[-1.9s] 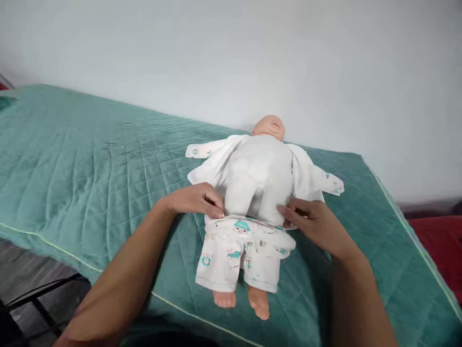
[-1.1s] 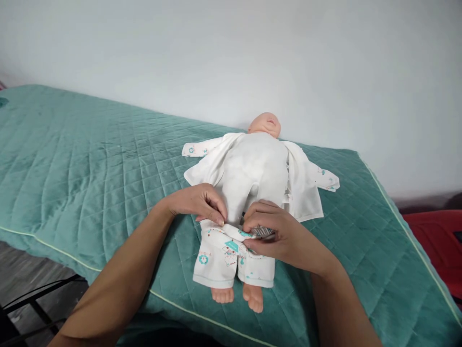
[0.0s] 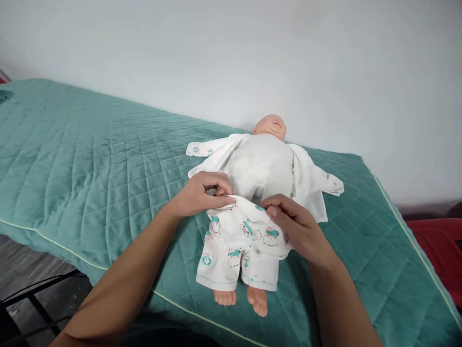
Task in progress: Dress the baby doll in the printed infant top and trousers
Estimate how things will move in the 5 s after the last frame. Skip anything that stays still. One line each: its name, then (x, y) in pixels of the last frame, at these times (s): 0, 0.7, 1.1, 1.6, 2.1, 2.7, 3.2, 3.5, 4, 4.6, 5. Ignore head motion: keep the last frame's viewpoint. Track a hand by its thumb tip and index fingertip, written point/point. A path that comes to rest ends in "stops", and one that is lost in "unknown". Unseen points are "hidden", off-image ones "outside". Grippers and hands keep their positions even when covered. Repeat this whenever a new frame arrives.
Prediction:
white printed infant trousers: (242, 241) (243, 231) (243, 238) (242, 242) (242, 242) (241, 240) (239, 240) (241, 239) (244, 236) (244, 235) (247, 230)
left hand: (236, 200)/(228, 201) (226, 181)/(226, 183) (237, 190)/(233, 192) (236, 215)/(243, 202) (236, 213)/(235, 202) (236, 199)/(236, 198) (235, 191)/(233, 192) (233, 191)/(232, 192) (235, 186)/(232, 189) (235, 183)/(231, 187) (230, 177)/(228, 180)
right hand: (266, 206)/(260, 212) (282, 196)/(283, 194) (278, 204)/(279, 200) (271, 210)/(269, 210) (271, 211)/(269, 211) (269, 202)/(265, 203) (254, 219)/(251, 210) (257, 218)/(256, 204) (276, 200)/(276, 201) (278, 223)/(278, 227) (290, 196)/(292, 201)

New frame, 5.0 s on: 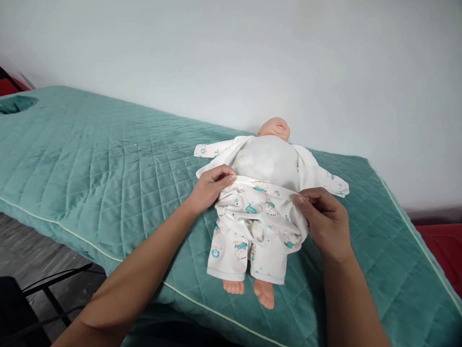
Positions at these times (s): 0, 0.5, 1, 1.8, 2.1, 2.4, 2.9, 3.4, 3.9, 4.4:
white printed infant trousers: (253, 227) (253, 226) (252, 227) (252, 227) (253, 228) (255, 226) (255, 224) (253, 227) (252, 225) (254, 218)
left hand: (237, 176)/(235, 180) (237, 174)/(234, 178) (233, 187)/(233, 186) (231, 188)/(229, 184) (232, 192)/(235, 188) (232, 192)/(236, 190) (236, 188)/(239, 189) (241, 182)/(240, 174) (248, 179)/(241, 178) (249, 157)/(242, 156)
right hand: (294, 195)/(297, 201) (285, 192)/(290, 200) (285, 215)/(287, 209) (282, 210)/(282, 206) (284, 208)/(283, 203) (284, 202)/(283, 190) (288, 195)/(284, 191) (286, 200)/(291, 195) (283, 195)/(287, 198) (287, 167)/(290, 173)

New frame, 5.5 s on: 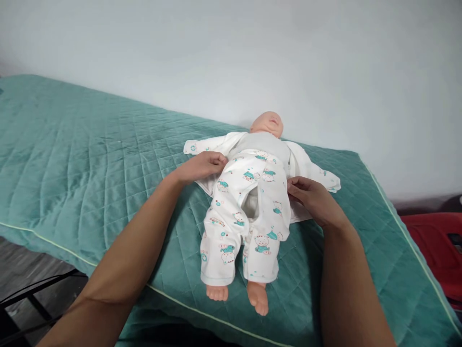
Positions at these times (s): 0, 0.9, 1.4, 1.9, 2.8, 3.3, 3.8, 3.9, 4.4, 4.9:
white printed infant trousers: (245, 216) (246, 214) (246, 214) (247, 211) (252, 206) (251, 204) (256, 204) (254, 205) (250, 211) (248, 214)
left hand: (228, 171)/(227, 171) (227, 178)/(227, 172) (228, 169)/(228, 169) (237, 173)/(239, 170) (244, 161)/(246, 166) unknown
right hand: (283, 183)/(284, 189) (280, 190)/(286, 190) (282, 187)/(284, 184) (277, 185)/(277, 179) (287, 174)/(285, 173) (283, 171)/(281, 170) (286, 169)/(288, 171) (290, 167)/(292, 170) (286, 168)/(285, 167) (284, 169)/(285, 174)

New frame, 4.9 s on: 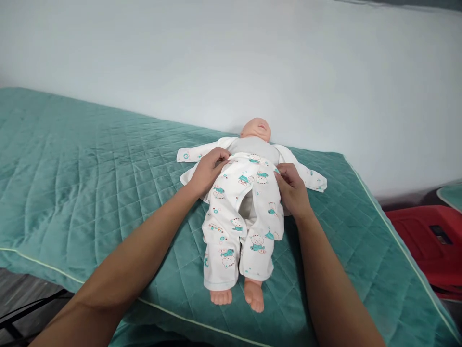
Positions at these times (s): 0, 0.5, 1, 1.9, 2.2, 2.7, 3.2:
left hand: (231, 160)/(229, 162) (233, 152)/(231, 155) (241, 155)/(237, 156) (238, 147)/(232, 152) (234, 151)/(233, 155) (232, 149)/(232, 153) (222, 173)/(227, 166)
right hand: (274, 173)/(275, 178) (272, 160)/(274, 169) (272, 156)/(273, 166) (268, 149)/(274, 161) (274, 160)/(278, 164) (273, 171)/(275, 173) (273, 177)/(275, 177)

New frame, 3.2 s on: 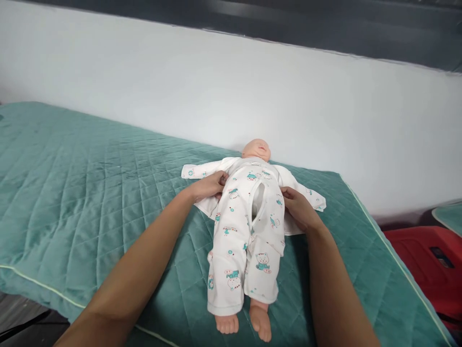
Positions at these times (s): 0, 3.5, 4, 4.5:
right hand: (274, 195)/(276, 196) (268, 191)/(266, 187) (270, 189)/(267, 190) (275, 186)/(272, 182)

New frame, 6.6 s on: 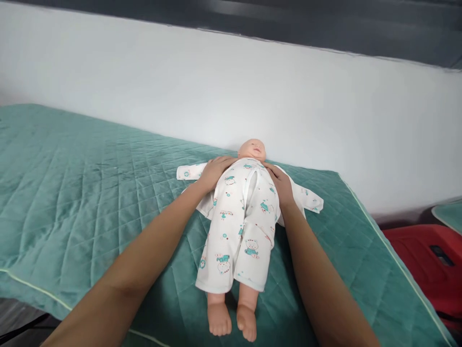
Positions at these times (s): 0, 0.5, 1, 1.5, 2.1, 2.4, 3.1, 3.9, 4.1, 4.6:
white printed infant trousers: (241, 217) (238, 219) (242, 215) (247, 227) (242, 234) (242, 217) (241, 223) (239, 226) stops
left hand: (232, 170)/(241, 161) (210, 206)/(218, 193) (236, 280)/(245, 270) (242, 303)/(252, 306) (193, 301)/(201, 283) (204, 276)/(208, 278) (194, 295)/(194, 296) (195, 216)/(205, 200) (207, 201)/(215, 191) (221, 217)/(225, 207)
right hand: (267, 169)/(260, 164) (266, 230)/(274, 204) (260, 284)/(258, 279) (279, 314)/(272, 315) (262, 334)/(256, 322) (233, 287)/(222, 279) (232, 304)/(225, 313) unknown

